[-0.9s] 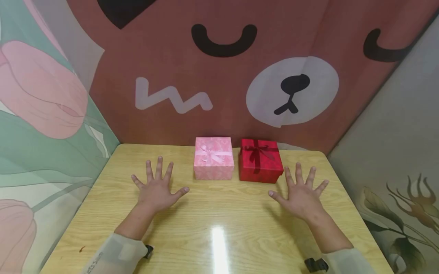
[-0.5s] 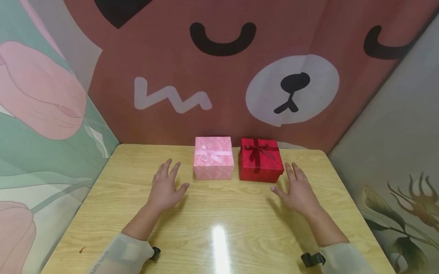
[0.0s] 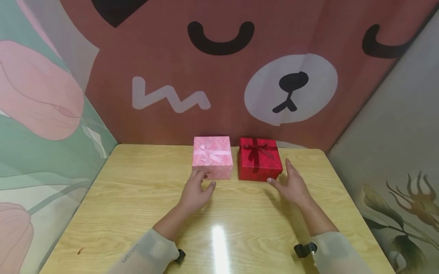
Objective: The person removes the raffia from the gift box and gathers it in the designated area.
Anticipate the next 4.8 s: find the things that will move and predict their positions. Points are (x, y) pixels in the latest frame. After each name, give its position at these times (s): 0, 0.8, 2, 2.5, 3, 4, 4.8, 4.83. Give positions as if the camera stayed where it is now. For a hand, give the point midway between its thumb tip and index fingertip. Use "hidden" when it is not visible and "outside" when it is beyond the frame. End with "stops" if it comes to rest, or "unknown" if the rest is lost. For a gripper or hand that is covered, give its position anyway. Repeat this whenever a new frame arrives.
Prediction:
red gift box lid with ribbon bow: (260, 155) (260, 155) (261, 158) (262, 162) (263, 168) (259, 185) (250, 195) (249, 195)
red gift box base: (259, 174) (259, 174) (261, 178) (261, 183) (261, 190) (258, 209) (249, 220) (248, 220)
left hand: (214, 178) (245, 174) (246, 171) (246, 176) (245, 182) (240, 201) (229, 212) (229, 212)
right hand: (280, 169) (277, 166) (277, 168) (277, 173) (279, 180) (277, 198) (268, 209) (267, 210)

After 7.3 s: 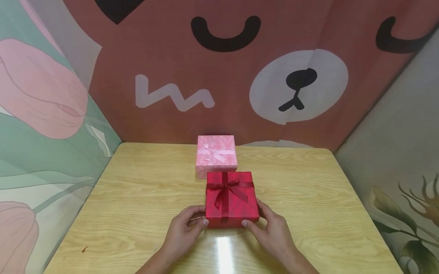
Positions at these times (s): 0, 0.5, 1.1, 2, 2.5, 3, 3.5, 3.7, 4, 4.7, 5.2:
red gift box lid with ribbon bow: (231, 196) (232, 194) (231, 189) (216, 181) (201, 180) (181, 183) (165, 186) (160, 186) (153, 183) (153, 194) (146, 197)
red gift box base: (230, 225) (231, 223) (234, 200) stops
left hand: (210, 216) (210, 214) (209, 210) (191, 202) (174, 199) (153, 199) (133, 197) (129, 197) (121, 196) (126, 193) (124, 191)
right hand: (251, 210) (252, 208) (252, 203) (238, 194) (224, 192) (207, 194) (193, 193) (189, 192) (183, 191) (173, 199) (160, 206)

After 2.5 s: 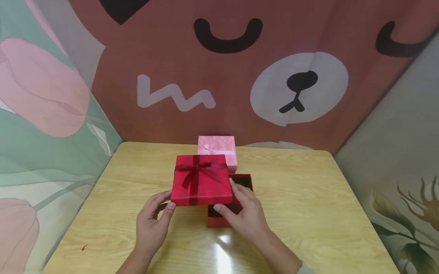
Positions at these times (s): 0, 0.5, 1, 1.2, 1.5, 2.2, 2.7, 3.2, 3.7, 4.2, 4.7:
red gift box lid with ribbon bow: (201, 180) (182, 182) (166, 185) (161, 185) (154, 182) (154, 193) (146, 196) (139, 197) (135, 197) stops
left hand: (175, 198) (153, 198) (134, 196) (130, 196) (122, 195) (127, 192) (124, 190) (113, 189) stops
right hand: (224, 192) (207, 194) (193, 193) (190, 192) (183, 191) (173, 199) (160, 205) (154, 206) (151, 207) stops

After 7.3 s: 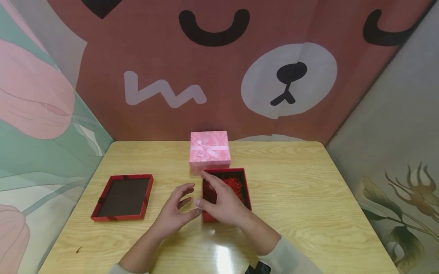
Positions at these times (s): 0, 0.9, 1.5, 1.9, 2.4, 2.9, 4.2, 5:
bunch of red raffia: (232, 187) (232, 187) (232, 187) (210, 194) (210, 194) (211, 197) (209, 196) (221, 194)
left hand: (200, 198) (210, 199) stops
right hand: (199, 186) (216, 184) (217, 187) (217, 190) (214, 196) (210, 199) (210, 209) (215, 195)

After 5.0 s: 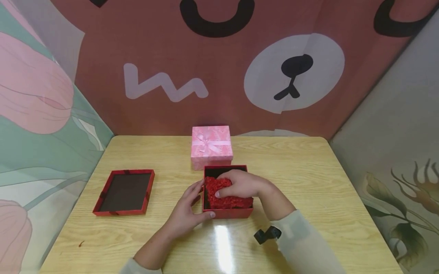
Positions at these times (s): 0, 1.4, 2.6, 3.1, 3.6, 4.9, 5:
bunch of red raffia: (225, 194) (258, 185) (287, 182) (289, 183) (288, 183) (286, 180) (292, 182)
right hand: (217, 191) (250, 178) (283, 172) (287, 171) (287, 172) (283, 170) (280, 171)

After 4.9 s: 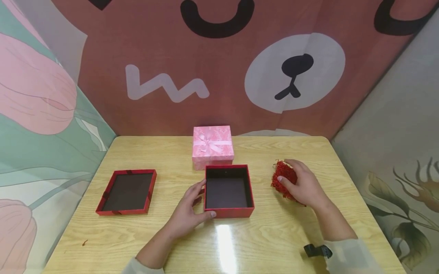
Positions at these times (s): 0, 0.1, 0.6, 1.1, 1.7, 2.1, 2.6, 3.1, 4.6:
red gift box base: (228, 191) (228, 191) (228, 191) (229, 191) (231, 191) (240, 190) (249, 188) (256, 185) (259, 160)
left hand: (213, 196) (213, 196) (214, 196) (214, 196) (217, 196) (224, 194) (233, 192) (241, 188) (246, 165)
right hand: (284, 170) (281, 171) (261, 184) (250, 195) (250, 196) (258, 196) (268, 194) (274, 191) (279, 167)

